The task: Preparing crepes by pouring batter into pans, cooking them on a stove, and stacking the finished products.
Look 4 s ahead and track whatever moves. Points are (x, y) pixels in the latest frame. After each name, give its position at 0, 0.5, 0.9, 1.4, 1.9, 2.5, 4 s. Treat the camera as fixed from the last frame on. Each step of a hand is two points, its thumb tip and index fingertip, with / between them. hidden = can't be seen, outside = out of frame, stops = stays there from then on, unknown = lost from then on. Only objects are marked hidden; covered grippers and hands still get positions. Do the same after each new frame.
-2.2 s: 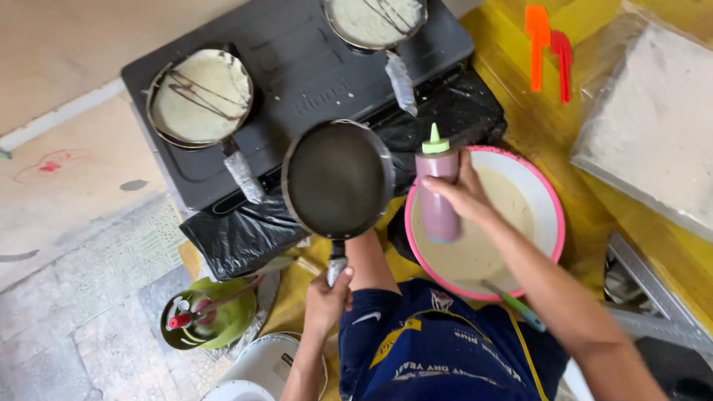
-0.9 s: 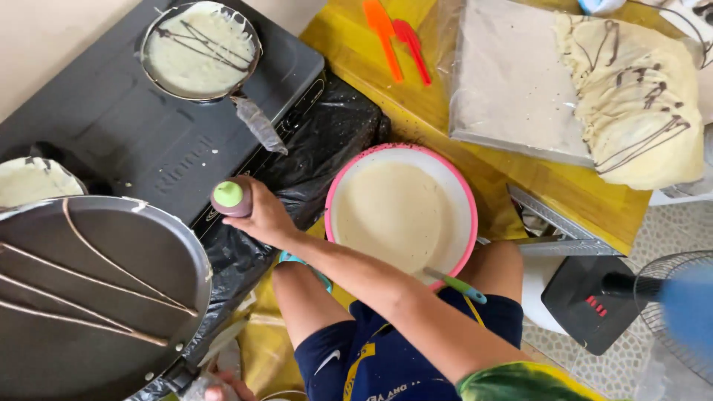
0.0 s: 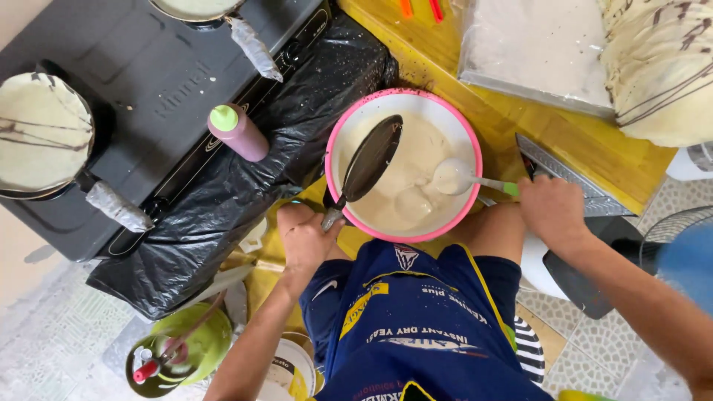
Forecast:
small black frying pan with wrapped handle: (371, 159) (380, 139) (350, 124) (386, 109) (423, 149) (446, 145) (376, 162)
ladle with green handle: (479, 180) (444, 155) (434, 109) (425, 147) (460, 141) (467, 131) hidden
left hand: (343, 222)/(321, 226) (354, 193)/(350, 208) (336, 190)/(346, 207) (377, 180)/(385, 198) (392, 203)/(382, 218) (397, 217)/(395, 231) (288, 246)/(271, 235)
right hand: (529, 198)/(530, 200) (504, 190)/(499, 167) (497, 151)/(485, 131) (492, 188)/(480, 167) (493, 187)/(497, 164) (502, 183)/(512, 158) (219, 224)/(220, 202)

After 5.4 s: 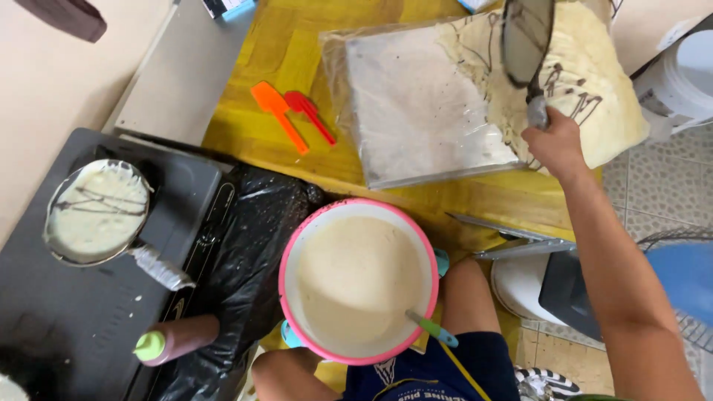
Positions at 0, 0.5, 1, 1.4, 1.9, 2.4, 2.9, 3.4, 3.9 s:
small black frying pan with wrapped handle: (527, 39) (501, 29) (477, 23) (357, 84) (113, 400) outside (381, 322) (324, 307) outside
chocolate squeeze bottle with green cap: (178, 339) (178, 339) (178, 339) (178, 339) (202, 329) (227, 320) (429, 308) (443, 339) (181, 343)
right hand: (527, 133)/(535, 130) (540, 102)/(547, 63) (537, 52)/(532, 15) (437, 160)/(435, 131) (240, 377)/(267, 379) (228, 329)/(228, 293) (430, 345)/(429, 297) (407, 345)/(416, 300) (185, 367)/(186, 317)

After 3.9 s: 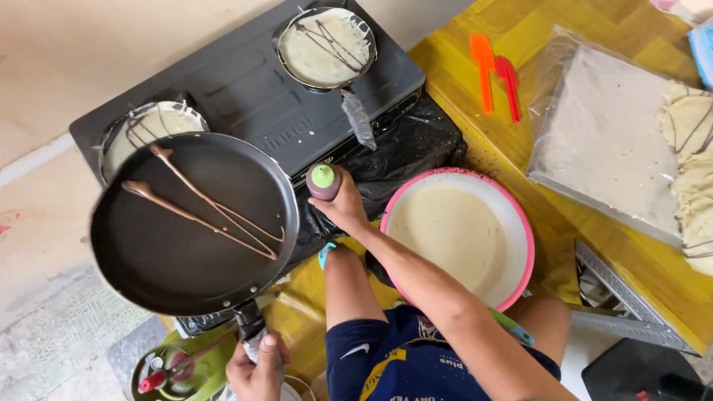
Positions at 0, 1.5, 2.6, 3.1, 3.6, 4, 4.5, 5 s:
small black frying pan with wrapped handle: (194, 223) (452, 218) (479, 207) (498, 234) (508, 231) (507, 227) (468, 229) (458, 230)
ladle with green handle: (504, 322) (516, 250) (514, 229) (527, 235) (555, 226) (529, 234) (495, 298) (489, 310)
left hand: (271, 335)/(283, 347) (410, 264)/(401, 283) (444, 243)/(441, 266) (449, 281)/(435, 294) (466, 308)/(464, 321) (454, 295)/(448, 307) (403, 286)/(386, 281) (403, 284)/(388, 286)
right hand: (311, 203)/(333, 168) (578, 300)/(563, 271) (565, 285)/(561, 258) (554, 293)/(562, 266) (596, 290)/(597, 261) (563, 290)/(573, 264) (525, 331)/(520, 311) (495, 323)/(497, 314)

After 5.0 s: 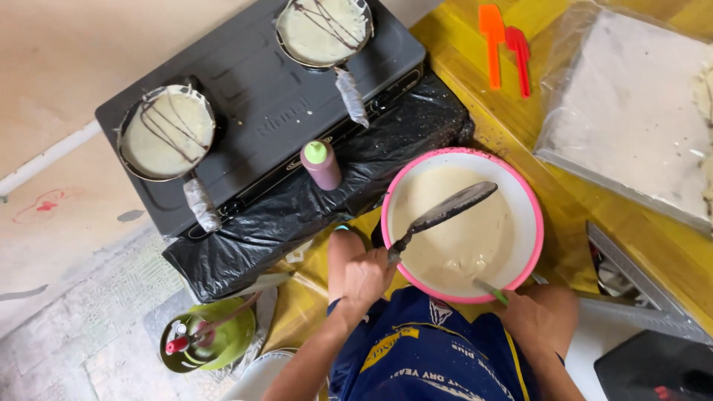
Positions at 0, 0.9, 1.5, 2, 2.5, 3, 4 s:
small black frying pan with wrapped handle: (452, 207) (351, 28) (325, 24) stops
small black frying pan with wrapped handle: (324, 28) outside outside outside outside (706, 13) (285, 210)
chocolate squeeze bottle with green cap: (321, 165) (321, 165) (321, 165) (321, 165) (321, 165) (321, 165) (383, 183)
left hand: (398, 259)/(383, 261) (361, 107)/(369, 124) (328, 81)/(343, 93) (329, 74)/(343, 89) (412, 129)/(368, 106) (491, 224)/(475, 186) (310, 301)/(309, 324)
right hand: (493, 302)/(497, 294) (503, 111)/(476, 110) outside outside outside (680, 133)/(691, 126) (371, 191)/(389, 159)

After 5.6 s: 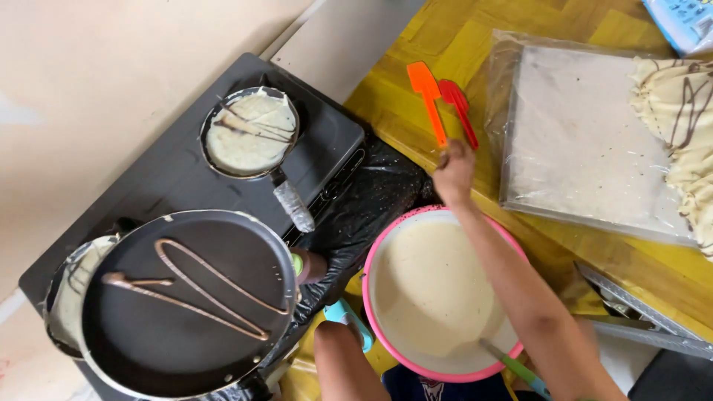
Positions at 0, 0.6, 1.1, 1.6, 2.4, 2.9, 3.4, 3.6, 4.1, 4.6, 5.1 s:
small black frying pan with wrapped handle: (187, 303) (450, 203) outside outside outside (428, 300) (406, 315) (406, 307) (424, 306) (403, 295) (420, 260)
ladle with green handle: (508, 362) (508, 362) (508, 362) (508, 362) (508, 362) (508, 362) (506, 359) (518, 339) (547, 361) (513, 329) (515, 375)
red silicone spatula: (459, 111) (553, 205) outside outside outside (573, 192) (569, 185) stops
left hand: (338, 367)/(334, 386) (438, 312)/(437, 328) outside outside outside outside outside (389, 400)/outside (394, 373)/(381, 398) (390, 359)/(392, 388) (438, 365)/(443, 377)
right hand: (441, 156)/(442, 145) (566, 258)/(555, 232) outside outside outside (581, 227)/(587, 207) (525, 363)/(525, 372) (550, 350)/(547, 347) (634, 399)/(611, 362) (601, 372)/(580, 344) outside

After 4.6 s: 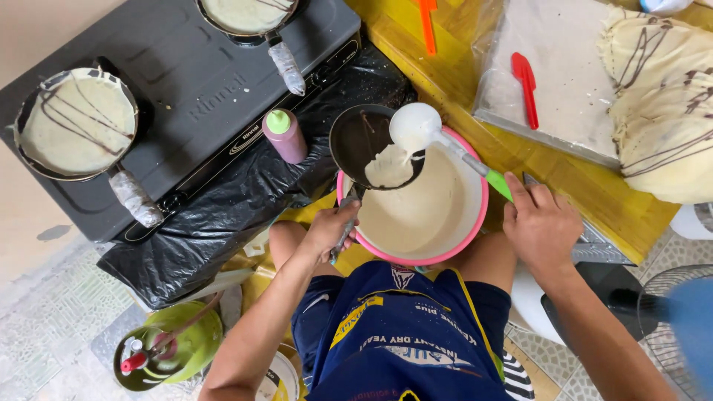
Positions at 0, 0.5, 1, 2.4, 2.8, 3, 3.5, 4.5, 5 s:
small black frying pan with wrapped handle: (76, 124) (76, 124) (76, 124) (76, 124) (76, 124) (76, 124) (72, 99) (708, 43) (676, 40)
small black frying pan with wrapped handle: (377, 147) (394, 131) (438, 192) (424, 195) (402, 183) (409, 193) (292, 117) hidden hidden
ladle with green handle: (462, 155) (458, 170) (475, 182) (436, 251) (437, 253) (454, 252) stops
left hand: (358, 201)/(356, 225) (395, 220)/(398, 232) (408, 228)/(398, 245) (372, 247)/(354, 251) (381, 252)/(371, 264) (385, 268)/(386, 282) (285, 239)/(296, 254) unknown
right hand: (519, 199)/(509, 175) (538, 222)/(517, 199) (519, 228)/(519, 203) (417, 272)/(451, 276) (437, 267)/(445, 246) (328, 246)/(326, 241) (84, 165)/(98, 177) (652, 142)/(672, 132) (664, 127)/(699, 99)

